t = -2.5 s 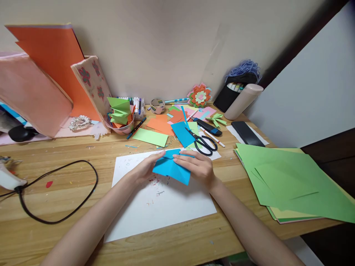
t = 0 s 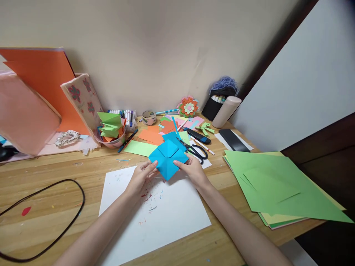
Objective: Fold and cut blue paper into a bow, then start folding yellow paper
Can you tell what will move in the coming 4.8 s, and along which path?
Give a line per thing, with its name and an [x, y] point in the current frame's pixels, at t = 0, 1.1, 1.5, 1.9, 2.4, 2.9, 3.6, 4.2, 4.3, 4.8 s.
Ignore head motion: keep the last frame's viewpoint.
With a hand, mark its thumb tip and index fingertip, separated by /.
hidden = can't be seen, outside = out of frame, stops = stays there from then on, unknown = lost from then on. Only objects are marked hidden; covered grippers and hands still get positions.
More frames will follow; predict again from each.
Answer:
folded blue paper: [168, 158] [151, 150] [145, 146] [147, 147] [148, 150] stops
black scissors: [192, 149] [191, 152] [172, 181] stops
left hand: [160, 163]/[163, 163] [152, 159]/[153, 159] [145, 154]/[146, 152] [147, 156]/[148, 153] [149, 157]/[150, 156] [149, 158]/[151, 156] [149, 158]/[150, 156] [149, 158]/[150, 155] [149, 158]/[150, 155] [151, 159]/[152, 158]
right hand: [173, 162]/[176, 160] [186, 152]/[185, 157] [179, 168]/[165, 193] [177, 169]/[164, 194] [175, 171]/[164, 192] [177, 170]/[165, 192] [172, 175]/[164, 192] [176, 173]/[165, 193] stops

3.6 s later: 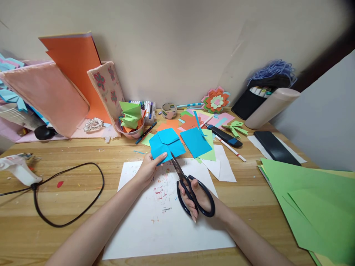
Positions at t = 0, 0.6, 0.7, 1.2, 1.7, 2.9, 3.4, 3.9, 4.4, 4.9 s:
folded blue paper: [167, 146] [167, 146] [167, 146] [168, 146] [170, 148] [171, 147] [170, 147] [170, 148] [169, 149] [185, 175]
black scissors: [188, 185] [189, 186] [189, 186] [189, 186] [189, 186] [187, 187] [187, 187] [188, 186] [208, 174] [217, 164]
left hand: [167, 154]/[167, 151] [167, 154]/[168, 151] [167, 154]/[168, 151] [169, 156]/[169, 154] [170, 157]/[172, 155] [170, 158]/[173, 155] [170, 158]/[171, 157] [170, 158]/[171, 157] [168, 156]/[165, 159] [178, 177]/[180, 175]
right hand: [193, 178]/[181, 194] [197, 176]/[181, 194] [196, 175]/[181, 194] [197, 177]/[182, 195] [196, 178]/[182, 193] [196, 180]/[179, 194] [194, 182]/[179, 193] [193, 180]/[181, 194] [203, 169]/[197, 177] [196, 167]/[204, 169]

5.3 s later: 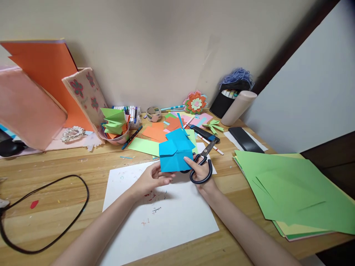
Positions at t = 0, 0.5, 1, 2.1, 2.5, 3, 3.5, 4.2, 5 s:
folded blue paper: [175, 156] [165, 161] [162, 154] [148, 147] [149, 147] [152, 148] stops
black scissors: [203, 160] [197, 161] [190, 170] [177, 181] stops
left hand: [170, 179]/[173, 165] [163, 164]/[164, 164] [169, 166]/[169, 166] [150, 154]/[149, 161] [151, 154]/[151, 161] [154, 156]/[153, 160] [154, 156]/[153, 160] [155, 157]/[155, 160] [156, 157]/[152, 165]
right hand: [184, 157]/[191, 160] [181, 159]/[185, 162] [176, 164]/[179, 166] [186, 164]/[169, 191] [186, 164]/[170, 191] [186, 166]/[171, 189] [185, 168]/[172, 189] [187, 166]/[173, 189] [184, 170]/[171, 188]

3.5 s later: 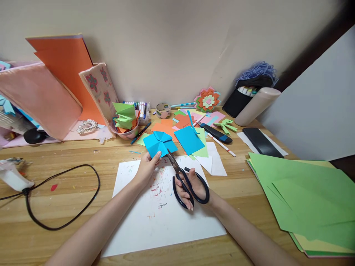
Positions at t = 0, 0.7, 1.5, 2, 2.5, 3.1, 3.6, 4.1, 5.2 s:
folded blue paper: [160, 144] [162, 144] [162, 145] [163, 145] [164, 145] [165, 145] [166, 146] [166, 146] [173, 158]
black scissors: [184, 180] [184, 179] [183, 180] [183, 181] [184, 180] [185, 181] [186, 180] [187, 179] [212, 157]
left hand: [162, 152]/[161, 156] [163, 153]/[163, 156] [164, 153]/[160, 161] [165, 155]/[165, 158] [165, 155]/[165, 159] [165, 156]/[165, 160] [165, 157]/[166, 160] [165, 156]/[166, 159] [167, 163]/[161, 168]
right hand: [193, 166]/[179, 186] [196, 165]/[179, 186] [192, 168]/[178, 186] [197, 167]/[177, 187] [197, 168]/[179, 187] [197, 168]/[180, 187] [200, 164]/[182, 187] [202, 164]/[182, 187] [196, 152]/[201, 158]

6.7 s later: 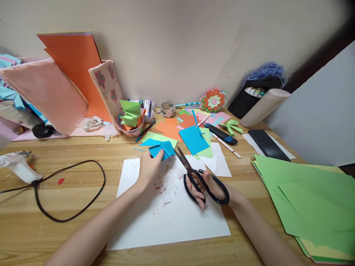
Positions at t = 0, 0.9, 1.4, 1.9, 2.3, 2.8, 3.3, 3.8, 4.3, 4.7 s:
folded blue paper: [158, 148] [159, 145] [162, 140] [162, 140] [159, 142] [159, 143] [164, 144] stops
left hand: [164, 151]/[155, 161] [166, 146]/[156, 156] [167, 146]/[159, 159] [167, 149]/[159, 162] [163, 149]/[158, 160] [164, 151]/[160, 162] [167, 152]/[161, 163] [169, 152]/[165, 164] stops
right hand: [206, 172]/[190, 189] [196, 179]/[186, 191] [211, 161]/[195, 195] [210, 160]/[197, 192] [205, 158]/[194, 188] [201, 158]/[190, 186] [201, 158]/[189, 185] [202, 160]/[188, 187] [203, 159]/[189, 186] [206, 160]/[190, 186]

